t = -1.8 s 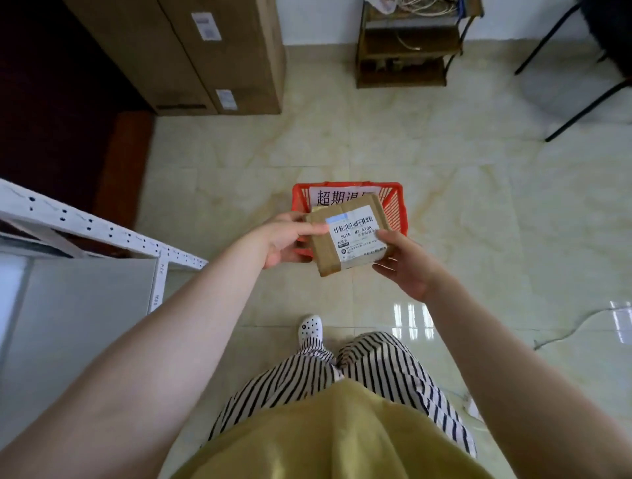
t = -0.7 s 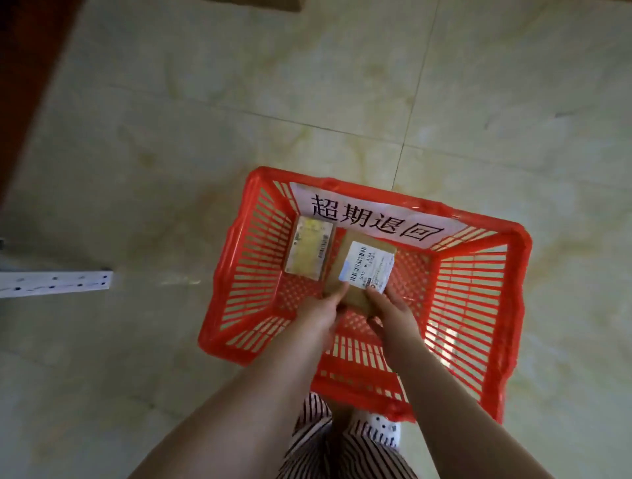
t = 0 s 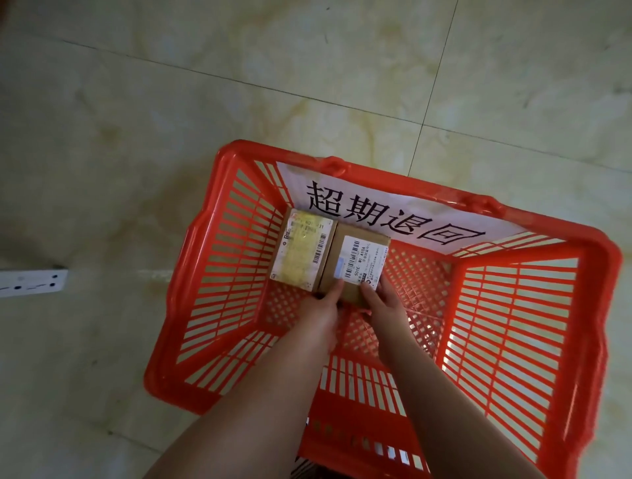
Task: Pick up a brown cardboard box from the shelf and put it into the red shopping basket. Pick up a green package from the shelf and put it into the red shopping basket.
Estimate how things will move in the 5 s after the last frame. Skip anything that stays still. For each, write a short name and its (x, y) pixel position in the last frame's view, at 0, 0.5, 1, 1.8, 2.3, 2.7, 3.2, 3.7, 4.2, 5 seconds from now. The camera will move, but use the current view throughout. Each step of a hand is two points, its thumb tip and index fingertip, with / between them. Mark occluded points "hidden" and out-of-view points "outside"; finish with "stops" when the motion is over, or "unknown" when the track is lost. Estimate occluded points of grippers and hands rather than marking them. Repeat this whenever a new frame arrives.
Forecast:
brown cardboard box: (355, 263) (342, 277) hidden hidden hidden hidden hidden hidden hidden hidden
left hand: (347, 280)/(344, 289) (268, 344)/(271, 352) unknown
right hand: (361, 284)/(364, 270) (340, 329)/(334, 328) unknown

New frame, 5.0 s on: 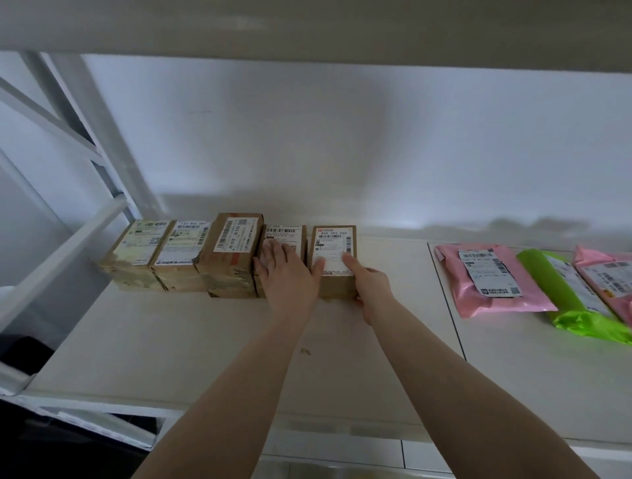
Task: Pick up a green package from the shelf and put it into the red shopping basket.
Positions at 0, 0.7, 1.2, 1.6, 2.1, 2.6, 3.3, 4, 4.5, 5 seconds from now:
flat pink package: (492, 278) (492, 278) (492, 278) (488, 277) (453, 263) (419, 265) (401, 263) (401, 264) (402, 265) (406, 268)
left hand: (319, 255)/(280, 240) (324, 252)/(293, 230) (463, 278)/(433, 269) (477, 276)/(451, 285) (466, 278)/(445, 276) (436, 287)/(410, 269) (406, 286)/(392, 265) (405, 282)/(389, 265) (409, 280)/(392, 266) (412, 288)/(397, 271)
right hand: (342, 254)/(341, 267) (360, 252)/(357, 269) (502, 298)/(492, 317) (526, 293)/(518, 310) (500, 293)/(500, 301) (464, 281)/(457, 274) (432, 290)/(428, 279) (432, 287)/(430, 280) (436, 284)/(433, 279) (442, 285)/(439, 281)

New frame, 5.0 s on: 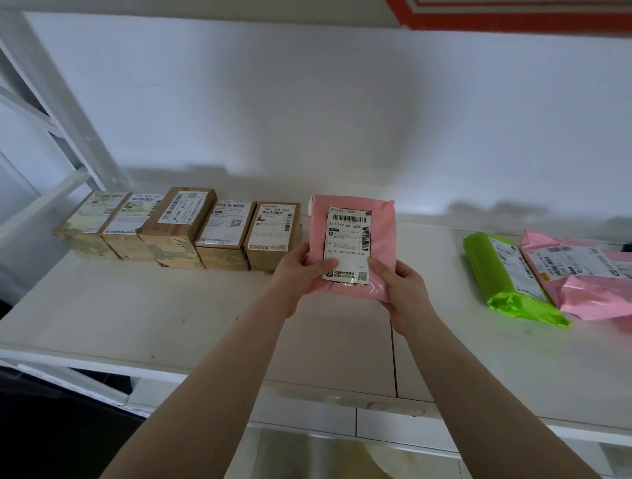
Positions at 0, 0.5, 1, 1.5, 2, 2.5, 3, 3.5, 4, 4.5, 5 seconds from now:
flat pink package: (352, 246) (339, 254) (332, 254) (334, 255) (325, 254) stops
green package: (512, 278) (512, 278) (512, 278) (512, 278) (512, 278) (515, 275) (479, 267) (451, 259) (445, 253) (442, 251) (471, 276)
left hand: (337, 262)/(329, 246) (323, 275)/(323, 281) (314, 270)/(305, 281) (312, 253)/(301, 273) (479, 270)/(445, 278) (529, 273)/(481, 280) (472, 273)/(457, 280) (439, 283)/(420, 265) (430, 270)/(412, 255) (428, 270)/(407, 252) (458, 290)/(434, 276)
right hand: (368, 261)/(369, 257) (358, 260)/(365, 260) (348, 266)/(353, 264) (378, 261)/(391, 271) (535, 300)/(526, 326) (543, 301)/(537, 310) (512, 289)/(515, 310) (480, 273)/(472, 268) (468, 273)/(466, 261) (464, 273)/(461, 259) (494, 299)/(492, 288)

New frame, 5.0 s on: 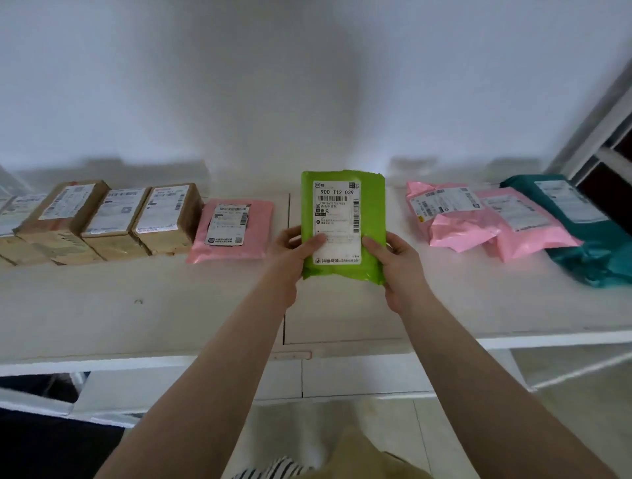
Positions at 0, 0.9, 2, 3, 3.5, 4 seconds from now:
green package: (343, 226) outside hidden outside outside outside
left hand: (324, 239)/(312, 232) outside outside outside outside outside
right hand: (361, 243)/(364, 235) outside unknown

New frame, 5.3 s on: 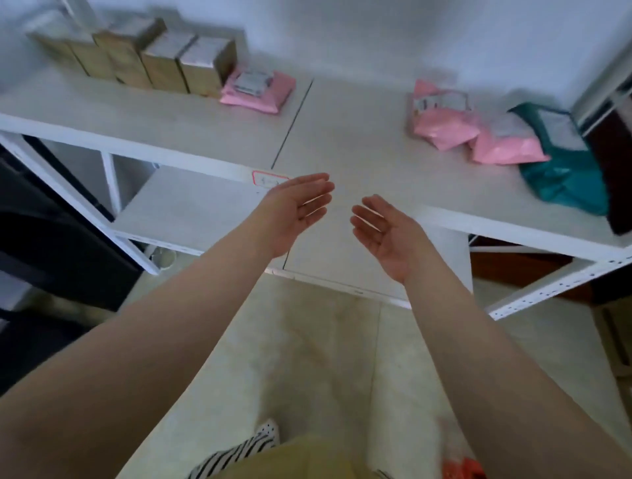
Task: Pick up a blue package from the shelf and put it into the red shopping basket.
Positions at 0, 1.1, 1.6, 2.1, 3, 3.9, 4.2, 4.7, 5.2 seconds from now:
crumpled pink package: (442, 117) (442, 117) (443, 114) (395, 83) (320, 88) (323, 73) (323, 72) (325, 84) (323, 81)
left hand: (325, 187)/(329, 179) (358, 83)/(354, 90) (424, 105)/(422, 118) (389, 91)/(382, 94) (296, 69)/(306, 60) (297, 39)/(298, 59) (299, 36)/(300, 54) (300, 49)/(297, 47) (295, 81)/(294, 83)
right hand: (369, 200)/(362, 204) (389, 97)/(389, 115) (455, 115)/(454, 128) (392, 96)/(390, 106) (340, 69)/(338, 73) (335, 63)/(337, 56) (336, 61)/(338, 55) (339, 66)/(344, 65) (334, 75)/(333, 81)

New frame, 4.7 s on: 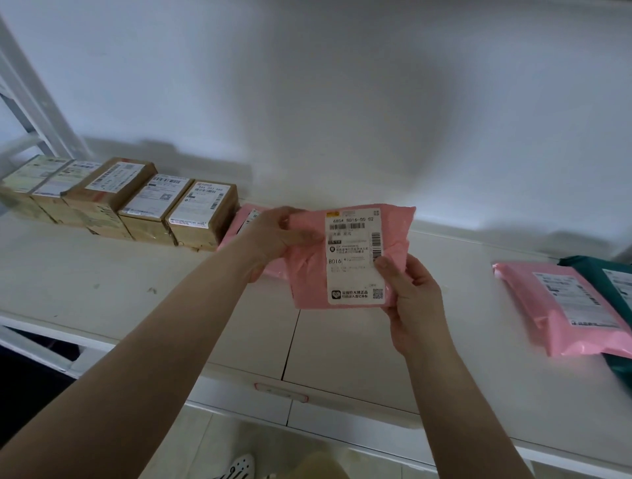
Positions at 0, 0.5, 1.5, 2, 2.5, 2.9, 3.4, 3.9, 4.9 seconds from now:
crumpled pink package: (350, 257) (342, 237) (328, 246) (321, 245) (321, 245) (321, 245) (321, 245) (321, 245) hidden
long pink package: (567, 307) (567, 307) (567, 307) (567, 307) (563, 306) (549, 301) (458, 250) (397, 227) (354, 232)
left hand: (322, 236)/(315, 222) (311, 252)/(309, 250) (317, 244)/(303, 239) (438, 249)/(420, 240) (556, 300)/(523, 311) (546, 303)/(539, 314) (454, 261)/(448, 263) (380, 240)/(377, 242) (325, 251)/(327, 240)
right hand: (376, 263)/(379, 252) (362, 252)/(359, 253) (342, 248)/(338, 257) (492, 269)/(485, 282) (602, 328)/(581, 356) (562, 325)/(559, 334) (499, 286)/(494, 289) (430, 255)/(423, 253) (370, 266)/(371, 253)

